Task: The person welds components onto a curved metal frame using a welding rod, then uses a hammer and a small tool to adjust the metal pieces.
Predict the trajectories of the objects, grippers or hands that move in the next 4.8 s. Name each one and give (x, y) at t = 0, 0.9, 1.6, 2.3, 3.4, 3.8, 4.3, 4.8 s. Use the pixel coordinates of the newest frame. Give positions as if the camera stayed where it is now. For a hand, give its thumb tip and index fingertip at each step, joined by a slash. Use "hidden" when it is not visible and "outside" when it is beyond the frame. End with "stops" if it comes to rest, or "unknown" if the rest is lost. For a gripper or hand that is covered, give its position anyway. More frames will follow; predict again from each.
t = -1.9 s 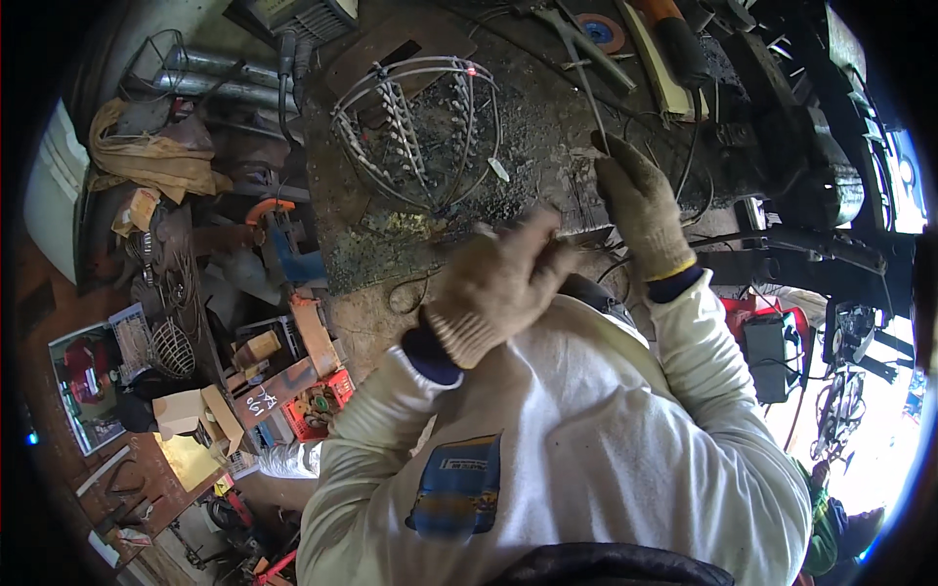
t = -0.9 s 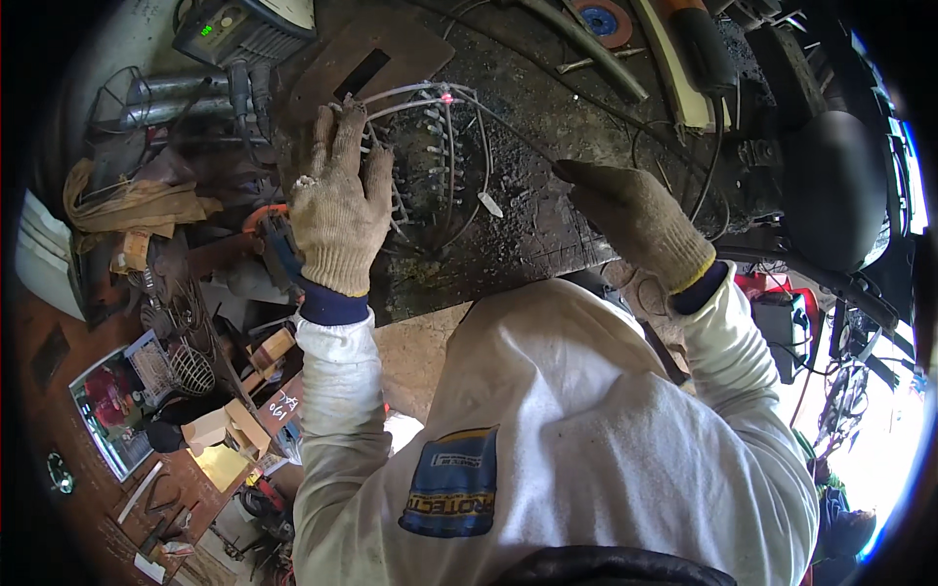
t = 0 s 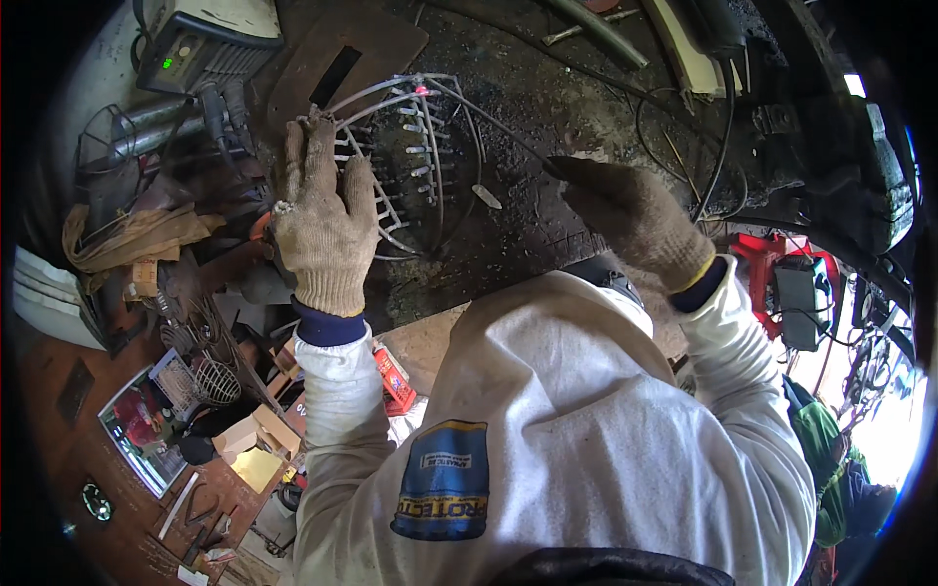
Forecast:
thin metal rod: (494, 122) (592, 112) (674, 228) stops
metal-handled hammer: (598, 28) (598, 28) outside outside (518, 145) (516, 115) (513, 139) (545, 61)
left hand: (354, 159)/(324, 121) (352, 173)/(312, 137) (291, 161)/(270, 137) (299, 152)/(291, 126) (314, 146)/(303, 118) (313, 150)/(297, 116) (310, 153)/(299, 123) (300, 148)/(293, 127)
right hand: (575, 193)/(553, 162) (642, 183)/(649, 154) (561, 15)/outside (573, 71)/(559, 48) (549, 150)/(522, 141) (545, 122)/(516, 105) (547, 142)/(518, 125) (585, 99)/(561, 51)

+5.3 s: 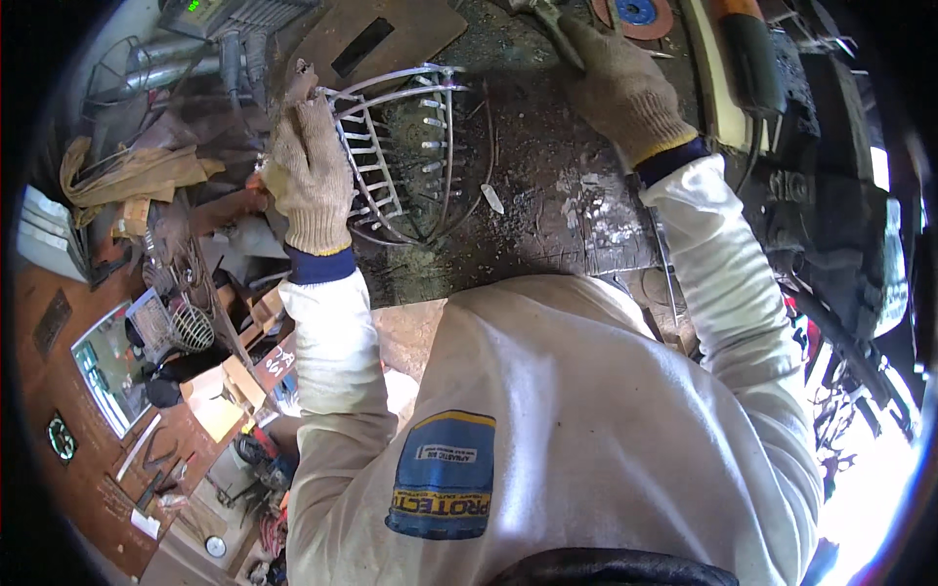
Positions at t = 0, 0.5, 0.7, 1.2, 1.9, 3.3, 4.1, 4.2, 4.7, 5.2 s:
thin metal rod: (667, 271) hidden hidden hidden hidden hidden (797, 409) (795, 390) (641, 327) (421, 280)
metal-handled hammer: (558, 32) (555, 97) stops
electrode holder with welding rod: hidden (831, 381) (831, 381) (831, 381) hidden (852, 324) (829, 476) (695, 550) (186, 465) (170, 339)
left hand: (322, 107)/(316, 85) (341, 91)/(322, 67) (344, 89)/(319, 63) (318, 96)/(308, 75) (498, 368)/(508, 320) (818, 307)/(807, 261) (744, 482)/(787, 405) (675, 493)/(712, 421) (286, 368)/(284, 337) (263, 273)/(268, 233)
right hand: (564, 57)/(574, 20) (649, 222)/(674, 203) (661, 226)/(674, 218) (678, 258)/(678, 235) (549, 303)/(566, 281) (693, 422)/(701, 408) (739, 419)/(750, 400) (730, 404)/(738, 381) (578, 371)/(590, 342) (494, 385)/(502, 352)

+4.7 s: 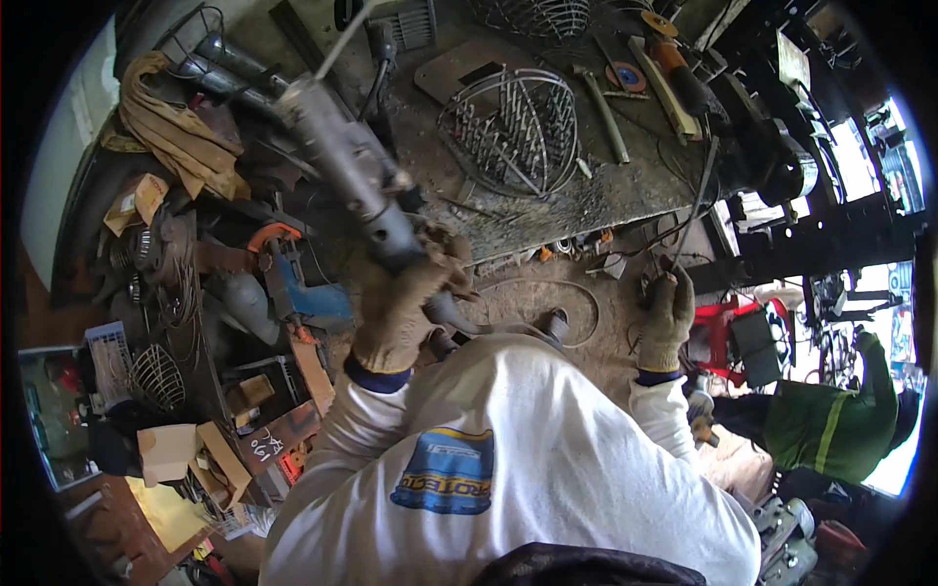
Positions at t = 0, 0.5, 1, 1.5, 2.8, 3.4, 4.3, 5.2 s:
thin metal rod: (698, 199) (585, 168) (558, 112) (511, 84) (497, 99) (505, 107) (505, 103) (513, 112)
electrode holder with welding rod: (352, 173) (323, 130) (396, 78) (400, 62) (352, 67) (300, 101) (267, 141) (300, 74)
left hand: (438, 250)/(431, 228) (396, 185)/(403, 160) (431, 143)/(436, 118) (461, 149)/(454, 140) (423, 164)/(436, 149) (359, 207)/(367, 189) (293, 216)/(294, 196) (332, 178)/(342, 162)
right hand: (668, 275)/(664, 258) (645, 240)/(642, 213) (623, 153)/(611, 134) (564, 78)/(565, 79) (546, 143)/(539, 126) (547, 144)/(543, 129) (547, 139)/(544, 130) (558, 165)/(549, 140)

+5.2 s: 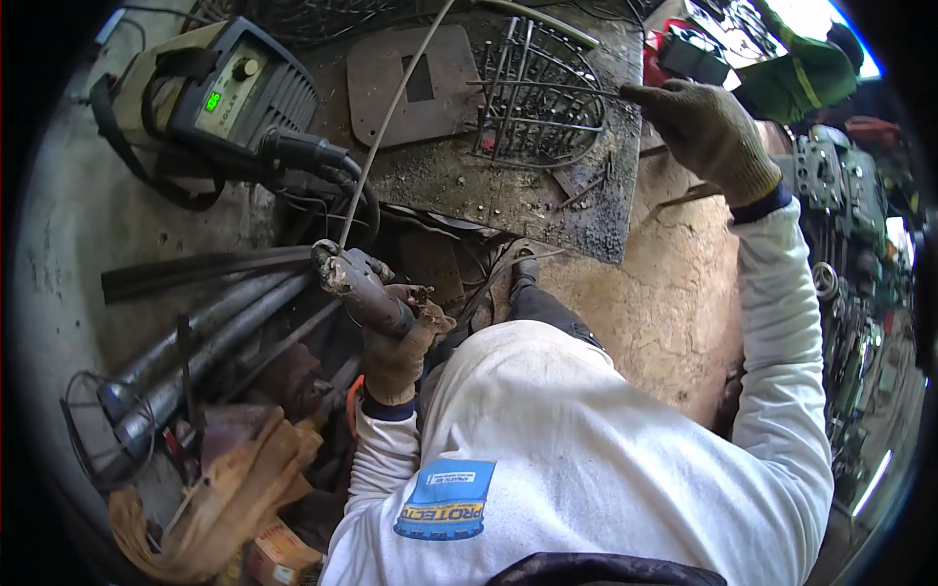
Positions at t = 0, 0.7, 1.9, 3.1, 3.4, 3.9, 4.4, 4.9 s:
electrode holder with welding rod: (366, 293) (376, 266) (364, 317) (360, 336) (357, 328) (361, 325) stops
left hand: (435, 315)/(414, 293) (439, 300)/(419, 274) (422, 336)/(407, 314) (403, 358)/(389, 339) (401, 357)/(390, 340) (403, 353)/(392, 336) stops

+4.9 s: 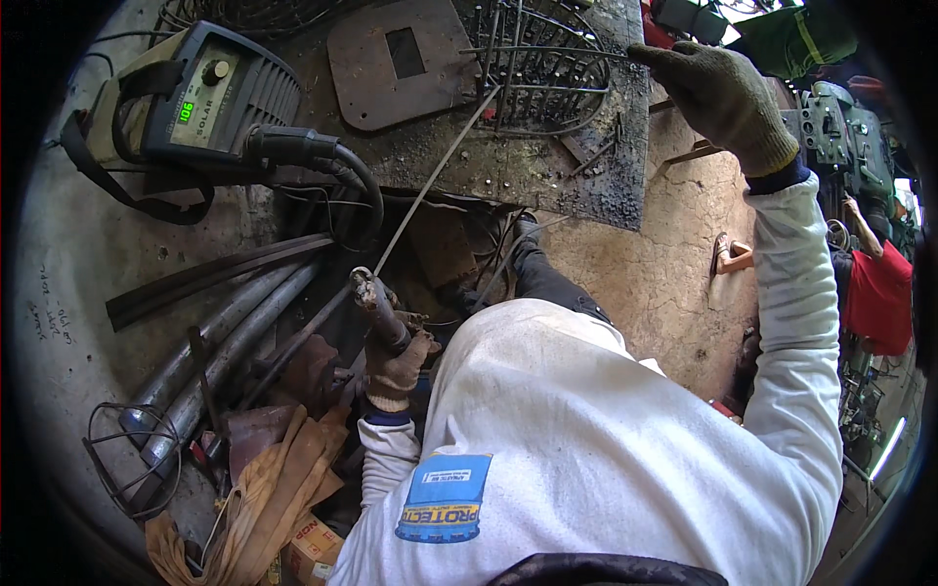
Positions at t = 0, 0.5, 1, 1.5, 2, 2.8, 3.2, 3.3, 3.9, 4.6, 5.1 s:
right hand: (661, 70)/(634, 52) (659, 72)/(631, 50) (657, 76)/(631, 52) (661, 74)/(629, 51) (658, 73)/(629, 50) (657, 66)/(627, 47) (678, 85)/(645, 63) (673, 85)/(645, 65) (664, 99)/(636, 75) (661, 102)/(639, 78) (678, 104)/(638, 71)

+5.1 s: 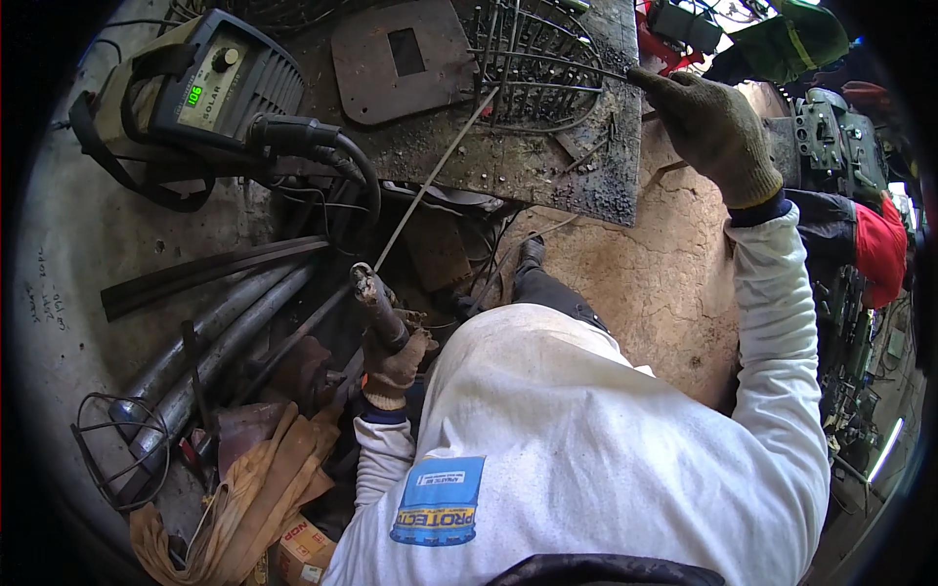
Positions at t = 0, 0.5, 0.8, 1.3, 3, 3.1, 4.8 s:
left hand: (423, 334)/(414, 320) (419, 329)/(408, 311) (420, 329)/(408, 312) (421, 326)/(413, 312) (406, 317)/(360, 275) (411, 320)/(383, 283) (412, 314)/(368, 274)

